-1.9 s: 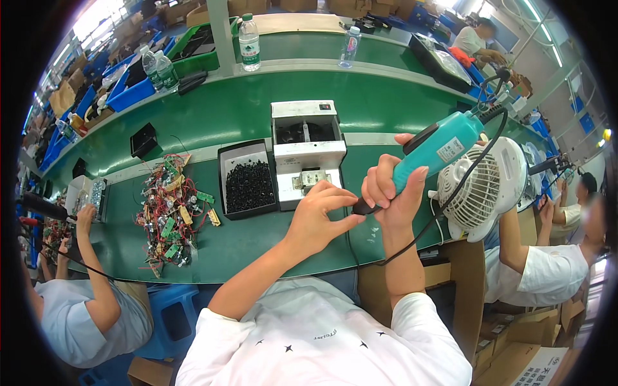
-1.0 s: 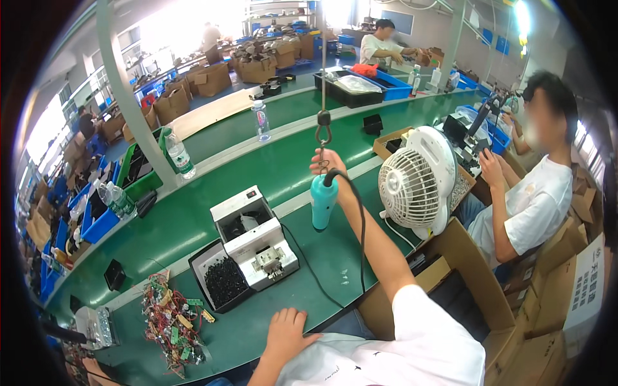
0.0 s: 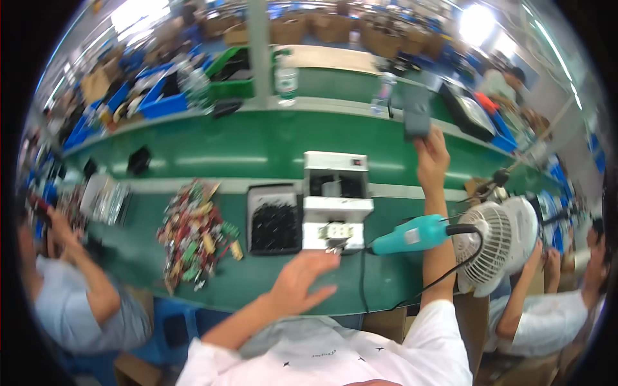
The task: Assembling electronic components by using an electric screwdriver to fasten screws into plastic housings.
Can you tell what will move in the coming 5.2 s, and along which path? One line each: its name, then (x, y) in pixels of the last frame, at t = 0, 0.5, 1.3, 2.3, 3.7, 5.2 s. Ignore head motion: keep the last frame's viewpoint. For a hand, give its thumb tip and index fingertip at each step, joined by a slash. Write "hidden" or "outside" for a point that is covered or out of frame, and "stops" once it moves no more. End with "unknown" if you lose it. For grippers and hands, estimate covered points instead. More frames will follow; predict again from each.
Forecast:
teal electric screwdriver: (413, 235) (413, 235) (386, 206) (361, 241) (438, 258) (425, 241)
black plastic housing: (416, 114) (331, 230) (312, 278) (315, 276) (275, 262) (241, 149)
left hand: (332, 288)/(330, 259) (304, 250)/(301, 255) (306, 281)/(298, 286) (308, 281)/(301, 284) (268, 257)/(257, 228) (238, 128)/(237, 121)
right hand: (412, 143)/(414, 132) (389, 235)/(384, 214) (345, 215)/(354, 188) (325, 258)/(329, 223) (422, 263)/(423, 233) (419, 256)/(406, 218)

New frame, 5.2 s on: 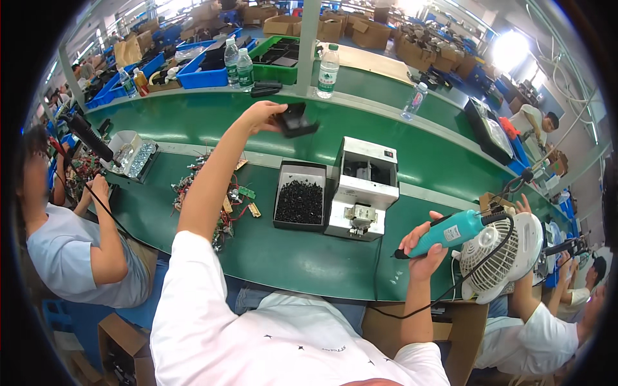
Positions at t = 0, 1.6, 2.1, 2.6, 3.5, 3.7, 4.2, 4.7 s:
teal electric screwdriver: (446, 234) (437, 239) (439, 236) (451, 242) (422, 232) (419, 236) (421, 236) (407, 236)
black plastic housing: (295, 120) (352, 188) (351, 202) (358, 247) (352, 266) stops
left hand: (292, 103)/(290, 98) (334, 192)/(338, 150) (332, 204)/(347, 166) (336, 254)/(353, 233) (339, 273)/(350, 260) stops
right hand: (440, 243)/(431, 211) (435, 249)/(424, 215) (436, 249)/(425, 215) (451, 251)/(442, 215) (435, 260)/(407, 200) (434, 266)/(408, 204) (439, 279)/(406, 211) (410, 267)/(383, 214)

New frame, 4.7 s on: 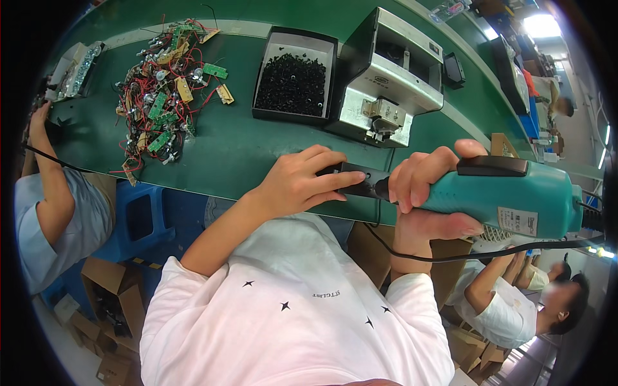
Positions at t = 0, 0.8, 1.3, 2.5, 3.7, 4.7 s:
teal electric screwdriver: (491, 194) (497, 200) (509, 214) (479, 186) (487, 151) (472, 114)
black plastic housing: (355, 180) (356, 181) (361, 195) hidden hidden hidden
black plastic housing: (454, 70) (454, 70) hidden (379, 6) (364, 203) (337, 156)
left hand: (340, 194)/(359, 177) (339, 192)/(358, 177) (335, 185)/(352, 158) (371, 9)/(368, 4) (310, 163)/(295, 164) (319, 167)/(304, 173)
right hand: (485, 244)/(451, 137) (504, 264)/(497, 149) (525, 255)/(530, 171) (498, 206)/(490, 157) (498, 169)/(466, 98) (513, 157)/(445, 69)

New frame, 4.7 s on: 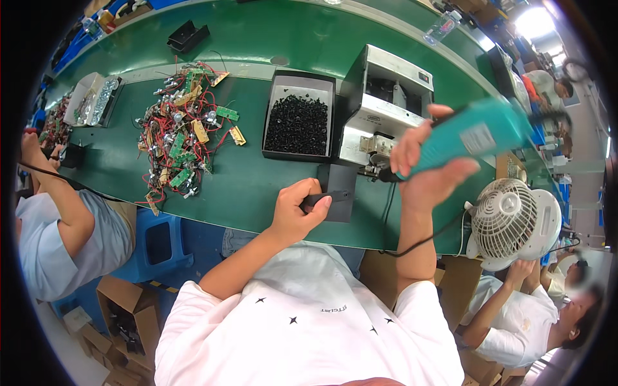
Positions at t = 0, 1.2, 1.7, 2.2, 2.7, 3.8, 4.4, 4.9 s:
teal electric screwdriver: (462, 140) (449, 187) (498, 239) (488, 235) (484, 237) (491, 170) stops
black plastic housing: (335, 193) (325, 198) (314, 212) (368, 188) (364, 175) hidden (236, 7) (236, 7)
black plastic housing: hidden hidden (514, 147) (514, 147) (514, 147) (476, 116) (484, 103) (455, 155)
left hand: (325, 200)/(311, 206) (333, 200)/(322, 195) (296, 186)/(292, 159) (298, 149)/(314, 141) (291, 149)/(300, 135) (306, 20)/(310, 11) (466, 85)/(468, 74) (438, 136)/(432, 128)
right hand: (496, 179)/(430, 101) (473, 253)/(408, 144) (514, 281)/(499, 206) (503, 270)/(476, 208) (497, 270)/(471, 207) (468, 111)/(487, 123) (490, 90)/(469, 68) (457, 123)/(435, 100)

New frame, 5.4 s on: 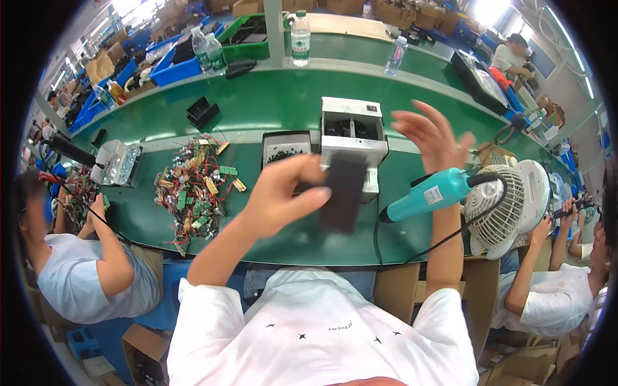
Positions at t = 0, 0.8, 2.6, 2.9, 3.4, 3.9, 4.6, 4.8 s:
teal electric screwdriver: (428, 196) (385, 140) (385, 166) (383, 169) (480, 222) (424, 226) stops
black plastic housing: (342, 193) (323, 212) (316, 210) (317, 211) (280, 166) (174, 113) stops
black plastic housing: hidden hidden (466, 108) (466, 108) (466, 108) (466, 108) (437, 81) (372, 95)
left hand: (325, 199)/(312, 199) (328, 228)/(316, 234) (331, 227)/(320, 231) (334, 233)/(321, 229) (261, 172)/(255, 149) (267, 69)/(269, 61) (293, 189)/(300, 180) (338, 145)/(328, 96)
right hand: (438, 140)/(404, 115) (390, 156)/(380, 122) (396, 191)/(366, 144) (379, 197)/(354, 152) (478, 252)/(469, 182) (452, 116)/(435, 107) (447, 75)/(450, 74) (398, 74)/(393, 57)

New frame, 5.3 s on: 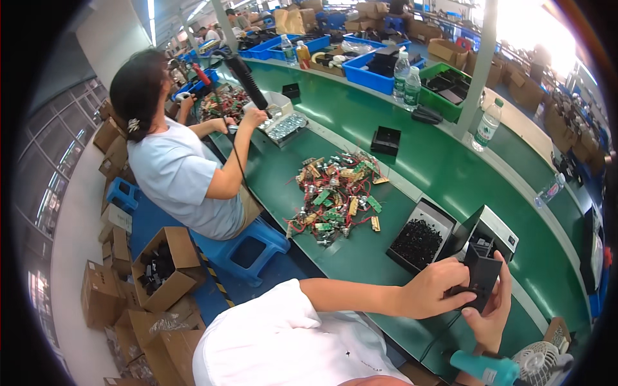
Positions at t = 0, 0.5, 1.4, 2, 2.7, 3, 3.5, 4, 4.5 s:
teal electric screwdriver: (485, 369) (485, 369) (485, 369) (485, 369) (512, 297) (510, 295) (504, 318) (497, 306) (488, 318)
black plastic housing: (479, 278) (476, 284) (464, 279) (424, 306) stops
left hand: (467, 296)/(458, 288) (461, 293)/(452, 288) (442, 297)/(442, 294) (397, 309)/(387, 307) (407, 310)/(399, 308) (407, 310)/(400, 308) (409, 311)/(402, 308) (410, 310)/(404, 308) (411, 318)/(415, 302)
right hand: (467, 307)/(496, 256) (460, 320)/(493, 276) (450, 306)/(468, 289) (519, 359)/(507, 321) (508, 301)/(514, 271) (500, 299)/(507, 269) (502, 340)/(505, 285) (484, 321)/(485, 282) (458, 332)/(472, 294)

